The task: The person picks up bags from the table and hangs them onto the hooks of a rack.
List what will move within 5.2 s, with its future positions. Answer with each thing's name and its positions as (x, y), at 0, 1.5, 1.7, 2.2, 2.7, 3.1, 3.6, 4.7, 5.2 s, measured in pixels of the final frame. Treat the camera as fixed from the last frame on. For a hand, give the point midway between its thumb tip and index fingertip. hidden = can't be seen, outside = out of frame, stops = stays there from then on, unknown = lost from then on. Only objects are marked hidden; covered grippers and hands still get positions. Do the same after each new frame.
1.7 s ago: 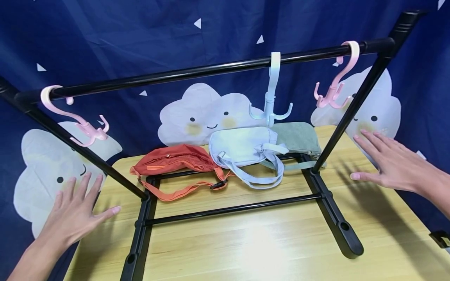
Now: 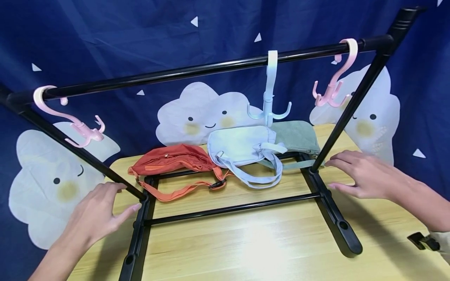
left hand: (129, 198) (179, 189) (184, 188) (198, 187) (212, 184) (221, 185) (234, 183) (246, 175) (245, 173)
right hand: (326, 178) (300, 180) (298, 180) (293, 180) (283, 184) (280, 186) (275, 187) (270, 185) (269, 183)

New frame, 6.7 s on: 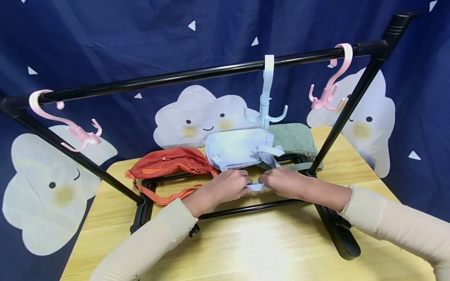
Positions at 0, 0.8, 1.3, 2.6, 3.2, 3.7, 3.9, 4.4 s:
light blue waist bag: (240, 148) (241, 148) (241, 148) (249, 155) (257, 160) (262, 162) (265, 162) (274, 165)
left hand: (250, 189) (249, 178) (246, 172) (245, 158) (249, 152) (252, 148) (256, 146) (266, 139)
right hand: (265, 185) (261, 178) (263, 174) (275, 156) (285, 149) (288, 141) (291, 139) (306, 132)

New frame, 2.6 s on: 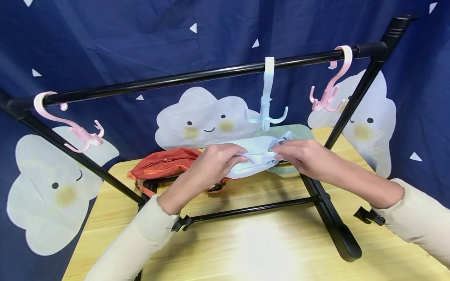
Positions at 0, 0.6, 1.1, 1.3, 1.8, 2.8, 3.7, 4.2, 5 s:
light blue waist bag: (250, 156) (258, 161) (263, 163) (266, 163) (274, 166) (300, 186) (320, 179) (324, 175) (324, 168)
left hand: (246, 159) (250, 153) (253, 149) (256, 147) (266, 140) (286, 135) (304, 123) (305, 112) (301, 98)
right hand: (275, 157) (285, 150) (288, 142) (291, 140) (306, 134) (332, 130) (352, 115) (356, 103) (357, 92)

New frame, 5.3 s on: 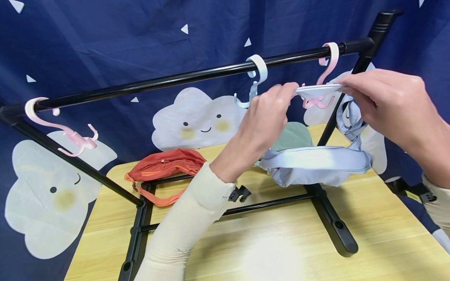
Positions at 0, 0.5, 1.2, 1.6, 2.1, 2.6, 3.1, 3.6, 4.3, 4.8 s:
light blue waist bag: (316, 163) (316, 161) (313, 164) (311, 166) (311, 169) (310, 172) (309, 174) (306, 176) stops
left hand: (288, 94) (287, 91) (290, 94) (289, 97) (285, 104) (285, 110) (291, 116) (285, 129) (280, 134) (273, 138)
right hand: (346, 87) (344, 84) (342, 92) (339, 95) (336, 99) (335, 103) (334, 105) (336, 102) (340, 104) (343, 104)

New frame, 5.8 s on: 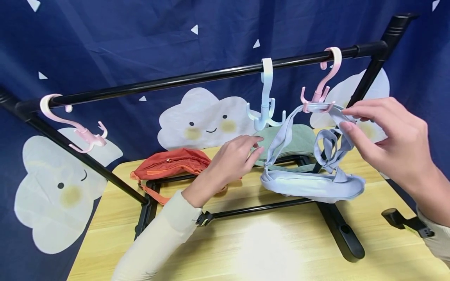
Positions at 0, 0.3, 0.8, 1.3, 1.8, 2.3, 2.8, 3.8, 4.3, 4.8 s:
left hand: (262, 144) (255, 146) (245, 154) (234, 161) (224, 166) (225, 166) (228, 163) (239, 160) (247, 159) (252, 159)
right hand: (347, 119) (338, 130) (302, 150) (275, 165) (251, 174) (236, 173) (238, 171) (247, 168) (249, 164) (254, 167)

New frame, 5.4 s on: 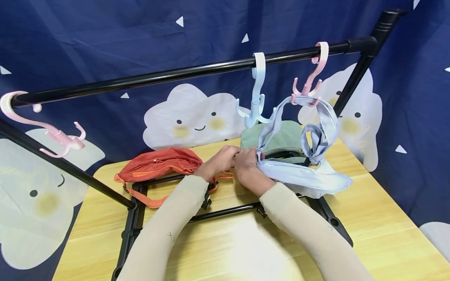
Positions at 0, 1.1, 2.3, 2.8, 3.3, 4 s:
green waist bag: (274, 139) (262, 145) (259, 144) (253, 147) (248, 147) (243, 147)
left hand: (241, 159) (227, 161) (230, 158) (225, 150) (219, 140) (215, 132)
right hand: (243, 160) (240, 160) (236, 161) (237, 157) (237, 153) (231, 140)

